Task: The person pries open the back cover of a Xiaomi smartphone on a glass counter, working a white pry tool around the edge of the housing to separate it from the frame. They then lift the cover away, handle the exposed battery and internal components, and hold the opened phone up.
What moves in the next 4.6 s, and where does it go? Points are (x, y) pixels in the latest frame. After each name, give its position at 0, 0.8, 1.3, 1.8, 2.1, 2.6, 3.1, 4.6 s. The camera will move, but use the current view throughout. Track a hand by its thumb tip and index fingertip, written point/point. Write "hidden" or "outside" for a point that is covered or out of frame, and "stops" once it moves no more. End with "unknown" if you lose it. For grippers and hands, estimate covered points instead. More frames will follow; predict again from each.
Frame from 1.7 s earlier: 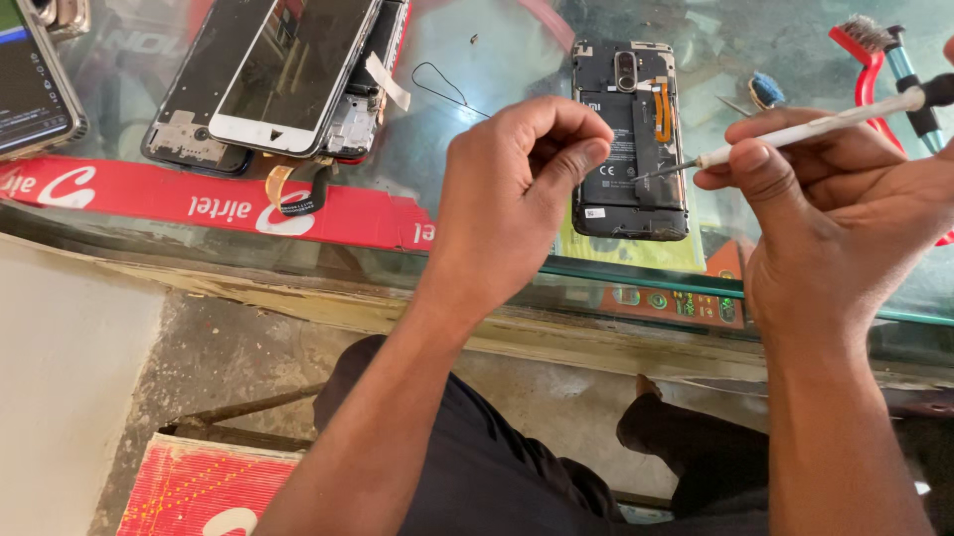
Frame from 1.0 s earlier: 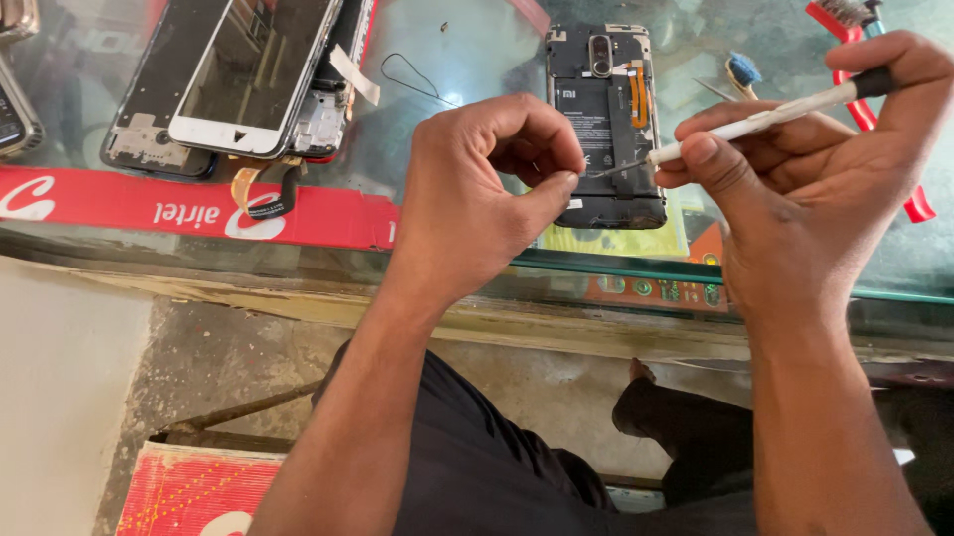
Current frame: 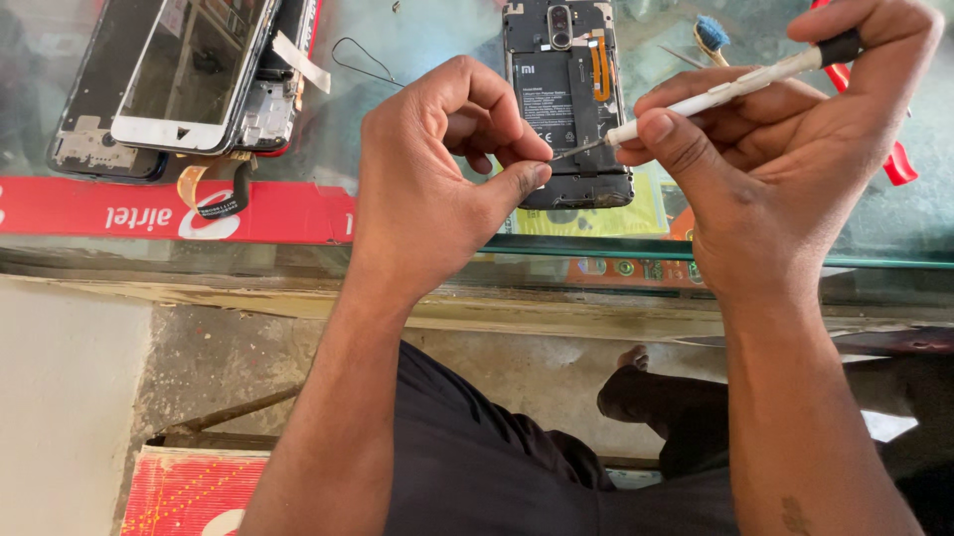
white screwdriver with black cap: (717, 97) (724, 92) (743, 90) (769, 94) (758, 98) (758, 95) (733, 101) (735, 96)
left hand: (542, 163)/(505, 136) (547, 166)/(522, 133) (548, 163)/(528, 135) (548, 240)/(546, 174) (565, 246)/(558, 176) (572, 241)/(563, 172) (574, 241)/(564, 170) (572, 245)/(582, 185)
right hand: (669, 150)/(786, 75) (668, 146)/(794, 70) (695, 132)/(824, 40) (716, 132)/(869, 24) (714, 140)/(854, 25) (711, 128)/(852, 29) (688, 130)/(808, 29) (688, 124)/(803, 25)

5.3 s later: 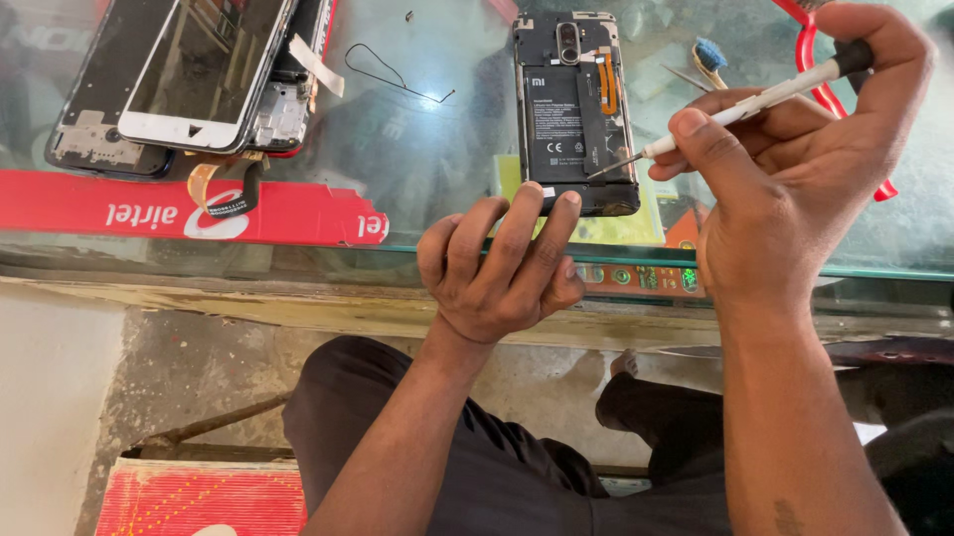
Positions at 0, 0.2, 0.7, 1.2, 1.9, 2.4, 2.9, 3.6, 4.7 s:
white screwdriver with black cap: (736, 112) (738, 113) (730, 117) (724, 118) (726, 122) (725, 122) (726, 123) (708, 111) (710, 110)
right hand: (692, 132)/(805, 49) (693, 135)/(816, 54) (681, 143)/(803, 60) (678, 150)/(796, 56) (675, 148)/(792, 66) (678, 152)/(798, 60) (680, 155)/(801, 63) (665, 174)/(808, 72) (667, 176)/(805, 75)

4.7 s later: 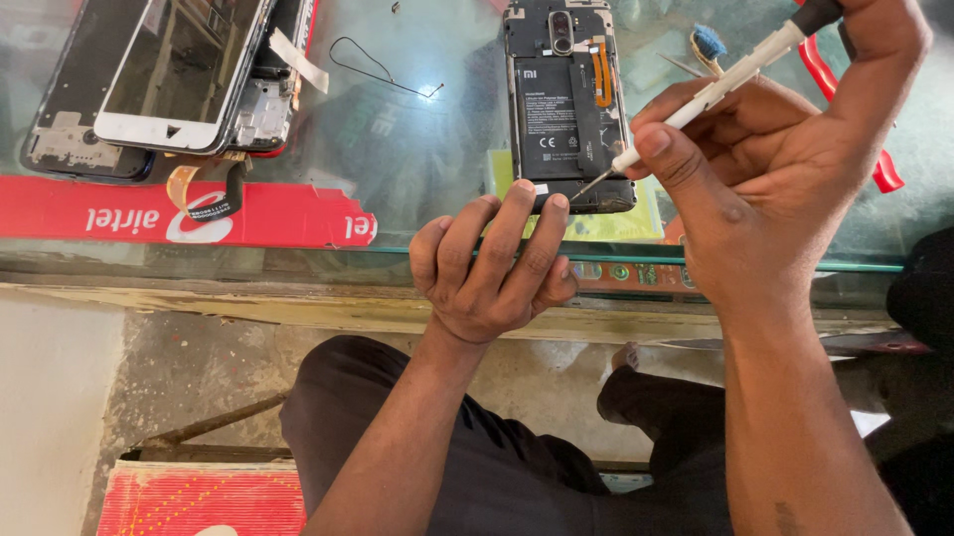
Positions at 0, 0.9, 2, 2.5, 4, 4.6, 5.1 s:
white screwdriver with black cap: (708, 97) (692, 111) (649, 111) stops
right hand: (666, 166)/(806, 58) (618, 163)/(798, 31) (576, 179)/(738, 41) (569, 174)/(736, 34) (595, 177)/(742, 34) (582, 184)/(735, 41) (569, 187)/(740, 41)

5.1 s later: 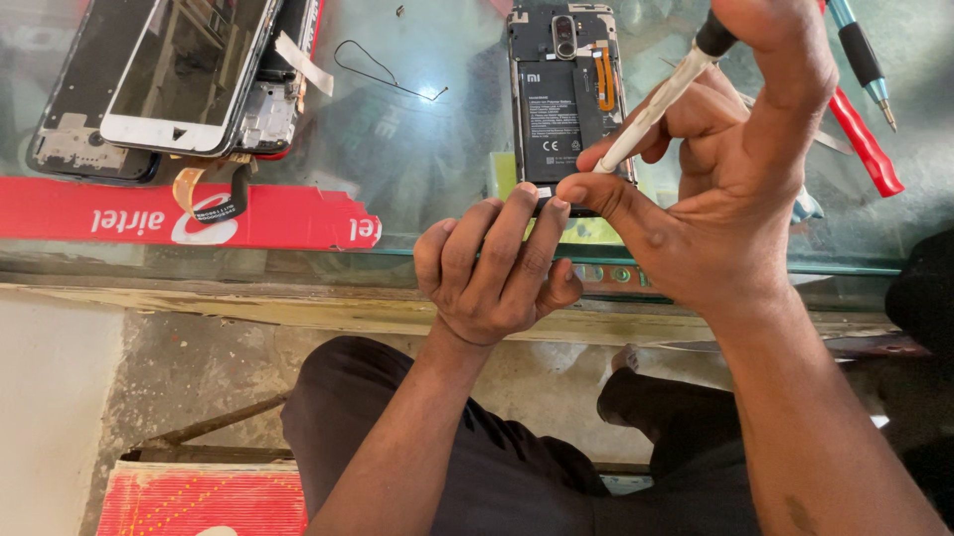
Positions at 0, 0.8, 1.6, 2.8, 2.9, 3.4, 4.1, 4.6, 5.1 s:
black Xiaomi smartphone: (569, 110) (569, 110) (565, 118) (577, 88) (572, 96) (623, 71) (740, 83) (686, 93) (588, 105)
white screwdriver with black cap: (653, 112) (793, 70) (731, 58) stops
camera lens cover with orange flex cable: (565, 37) (565, 37) (602, 49) hidden hidden hidden (561, 81) (558, 73) hidden
left hand: (566, 254)/(554, 195) (598, 229)/(537, 163) (553, 181)/(514, 132) (535, 127)/(517, 148) (529, 122)/(534, 118) (539, 94)/(558, 87) (555, 107)/(535, 62) (551, 81)/(549, 74) (506, 46)/(554, 67)
right hand: (568, 188)/(737, 46) (755, 81)/(925, 45) (676, 140)/(654, 123) (588, 171)/(634, 104) (590, 157)/(677, 59) (646, 102)/(651, 37) (751, 62)/(653, 24) (667, 87)/(621, 30) (638, 70)/(614, 61)

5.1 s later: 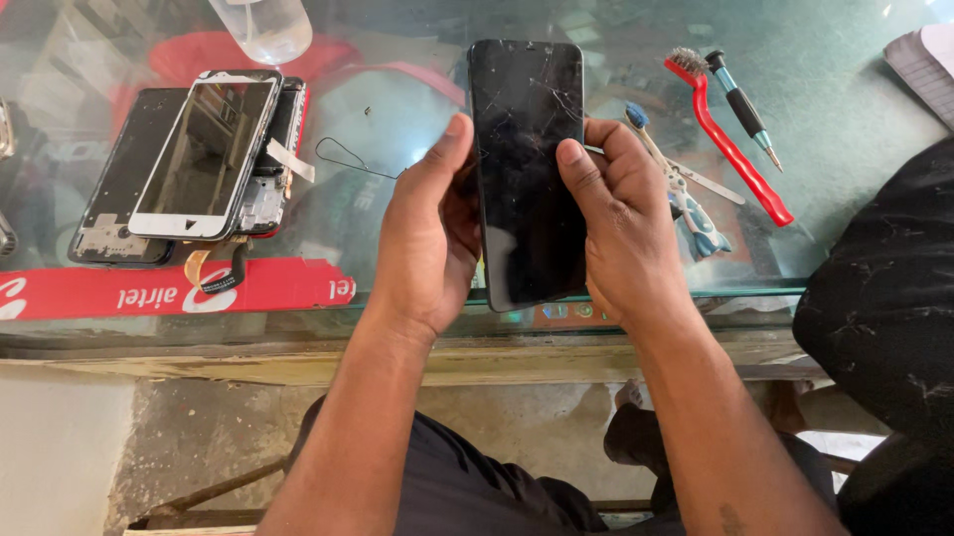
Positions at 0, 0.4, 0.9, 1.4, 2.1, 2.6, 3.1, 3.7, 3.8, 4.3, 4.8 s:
black Xiaomi smartphone: (529, 174) (532, 171) (538, 154) (571, 143) (596, 167) (582, 187) (589, 180) (585, 174) (582, 175) (594, 181) (568, 196)
camera lens cover with orange flex cable: hidden hidden hidden (482, 197) (517, 216) (499, 202) (511, 205) (494, 208) (491, 209) (476, 211) hidden
left hand: (458, 135)/(500, 146) (511, 179)/(514, 174) (502, 149)/(481, 126) (474, 156)/(506, 188) (557, 233)/(566, 208) (558, 200)/(526, 154) (559, 192)/(555, 158) (581, 191)/(573, 136) (581, 192)/(573, 138) (546, 177)/(519, 135) (541, 152)/(529, 191)
right hand: (570, 142)/(552, 135) (572, 148)/(567, 131) (580, 140)/(574, 124) (611, 129)/(588, 121) (610, 132)/(565, 131) (586, 144)/(532, 143) (613, 189)/(531, 141) (640, 144)/(590, 154) (624, 152)/(594, 153) (615, 165)/(596, 135) (589, 183)/(567, 143)

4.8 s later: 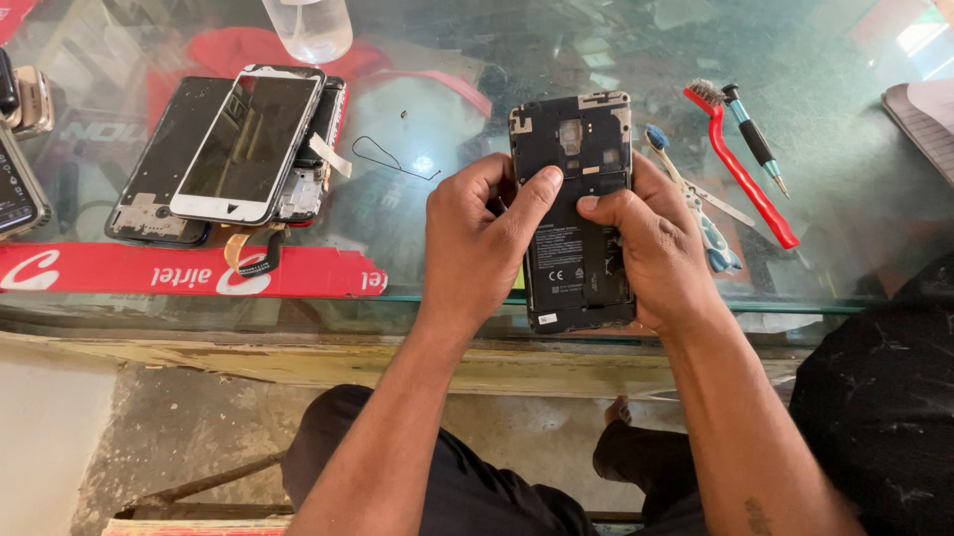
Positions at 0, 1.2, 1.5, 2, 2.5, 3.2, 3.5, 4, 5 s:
black Xiaomi smartphone: (574, 213) (569, 215) (571, 215) (577, 212) (576, 211) (581, 208) (579, 207) (578, 198) (573, 167)
camera lens cover with orange flex cable: hidden hidden hidden (493, 212) (481, 182) (458, 154) (448, 141) (429, 118) (429, 118)
left hand: (553, 171)/(537, 206) (551, 173)/(536, 204) (555, 175)/(537, 207) (480, 185)/(514, 173) (488, 192)/(505, 167) (439, 104)/(453, 91) (466, 107)/(471, 73) (558, 208)/(540, 176) (560, 200)/(561, 125)
right hand: (594, 202)/(575, 164) (590, 207)/(569, 169) (597, 197)/(574, 164) (604, 191)/(583, 156) (601, 192)/(578, 155) (605, 191)/(585, 149) (604, 189)/(583, 150) (602, 182)/(582, 148) (600, 166)/(603, 139)

